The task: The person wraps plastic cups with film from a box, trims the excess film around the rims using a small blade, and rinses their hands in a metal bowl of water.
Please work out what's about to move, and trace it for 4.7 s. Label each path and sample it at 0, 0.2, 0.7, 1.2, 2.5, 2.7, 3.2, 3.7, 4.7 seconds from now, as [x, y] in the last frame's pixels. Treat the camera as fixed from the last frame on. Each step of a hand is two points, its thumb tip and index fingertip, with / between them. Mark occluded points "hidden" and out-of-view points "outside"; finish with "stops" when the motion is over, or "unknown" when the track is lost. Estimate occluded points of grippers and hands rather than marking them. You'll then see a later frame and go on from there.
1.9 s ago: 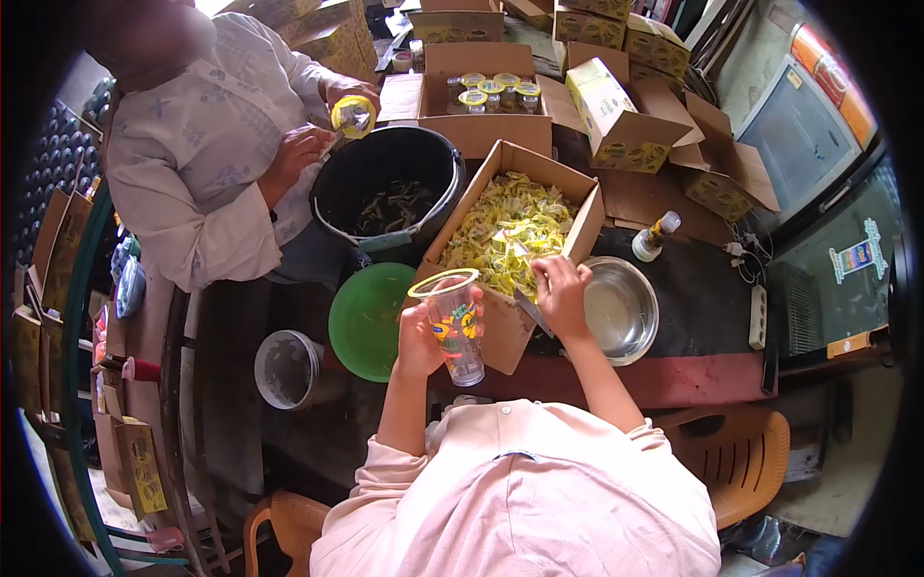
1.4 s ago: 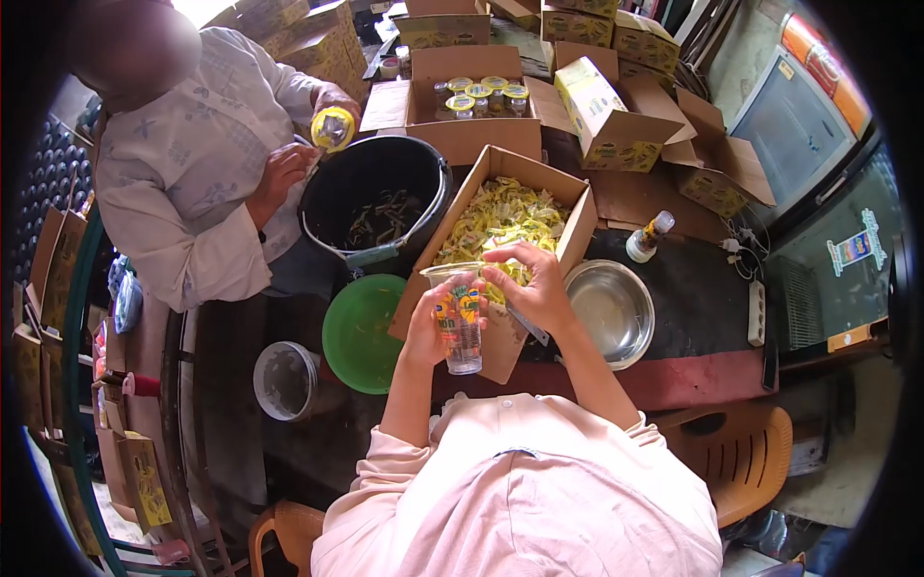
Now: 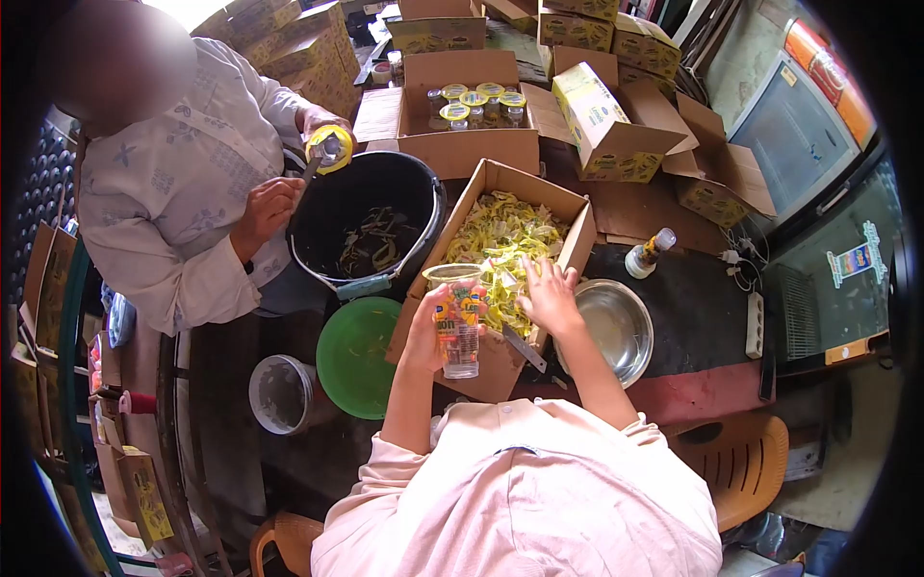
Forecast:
clear printed plastic cup with yellow rim: [458, 320] [462, 318] [463, 323] [458, 308] [415, 327] [400, 343] [385, 388] [423, 392] [376, 402]
left hand: [439, 285]/[473, 281] [444, 282]/[476, 280] [450, 290]/[475, 284] [474, 298]/[453, 269] [448, 334]/[390, 306] [431, 349]/[379, 326] [414, 393]/[365, 373] [456, 400]/[402, 374] [421, 401]/[347, 382]
right hand: [518, 282]/[524, 263] [502, 276]/[504, 263] [514, 272]/[512, 272] [511, 277]/[510, 272] [527, 301]/[509, 271] [587, 297]/[588, 289] [593, 329]/[594, 320] [618, 341]/[618, 313] [606, 355]/[623, 318]

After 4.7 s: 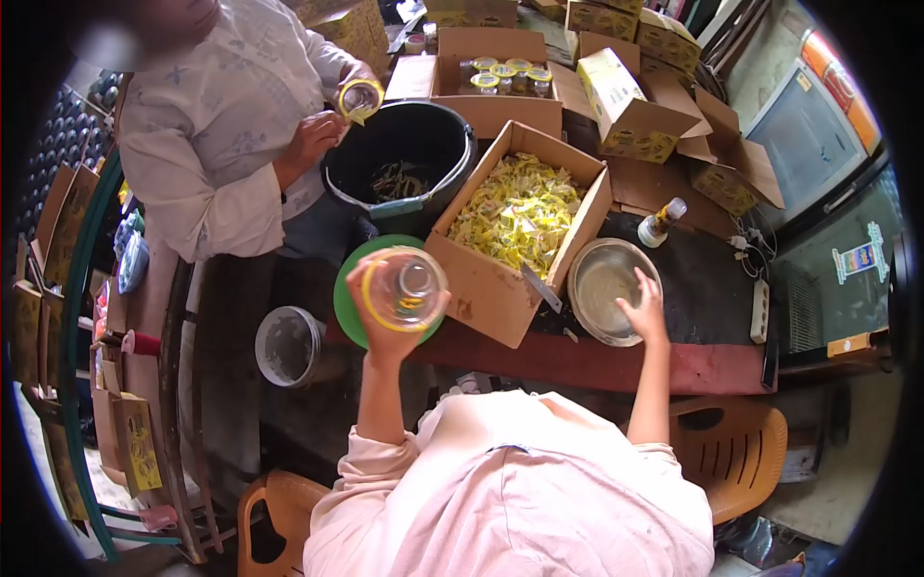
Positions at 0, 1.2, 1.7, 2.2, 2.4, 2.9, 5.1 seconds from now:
clear printed plastic cup with yellow rim: [406, 288] [365, 301] [559, 265] [676, 259] [712, 234] [699, 204] [668, 207]
left hand: [448, 297]/[382, 259] [384, 280]/[360, 268] [544, 253]/[537, 236] [604, 313]/[592, 288] [618, 314]/[617, 288] [610, 289]/[603, 294] [427, 239]/[413, 220]
right hand: [619, 304]/[635, 270] [611, 297]/[620, 264] [588, 305]/[575, 277] [681, 291]/[682, 274] [711, 257]/[717, 248] [707, 215]/[712, 196] [628, 278]/[631, 247]

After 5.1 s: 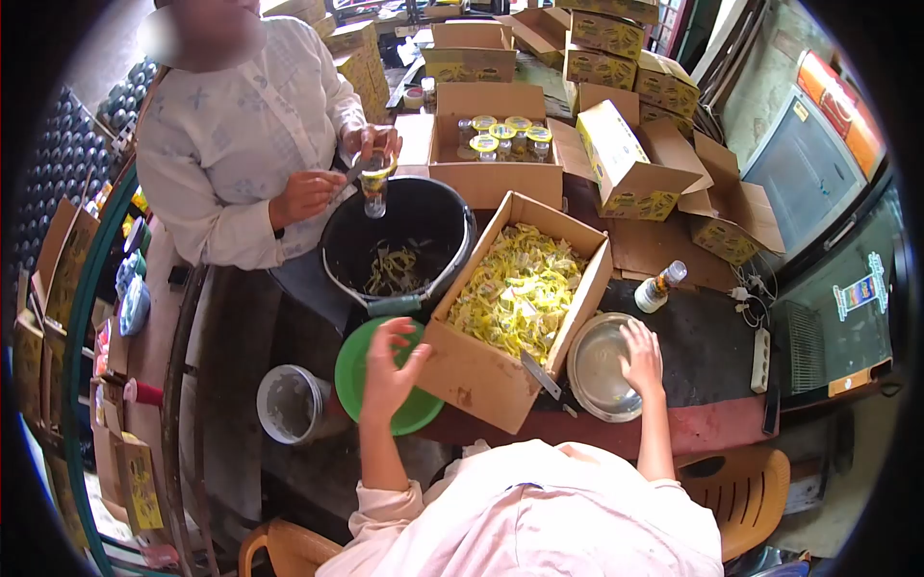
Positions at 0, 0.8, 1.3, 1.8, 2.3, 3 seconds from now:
clear plastic cup with yellow film lid: [485, 147] [485, 147] [485, 147] [485, 147] [479, 150] [533, 203]
left hand: [425, 347]/[411, 326] [389, 267]/[378, 251] [393, 271]/[386, 256] [392, 267]/[385, 252] stops
right hand: [627, 360]/[631, 329] [495, 164]/[508, 153] [480, 162]/[502, 142] [473, 160]/[498, 137] [473, 155]/[484, 133] [532, 216]/[532, 170]

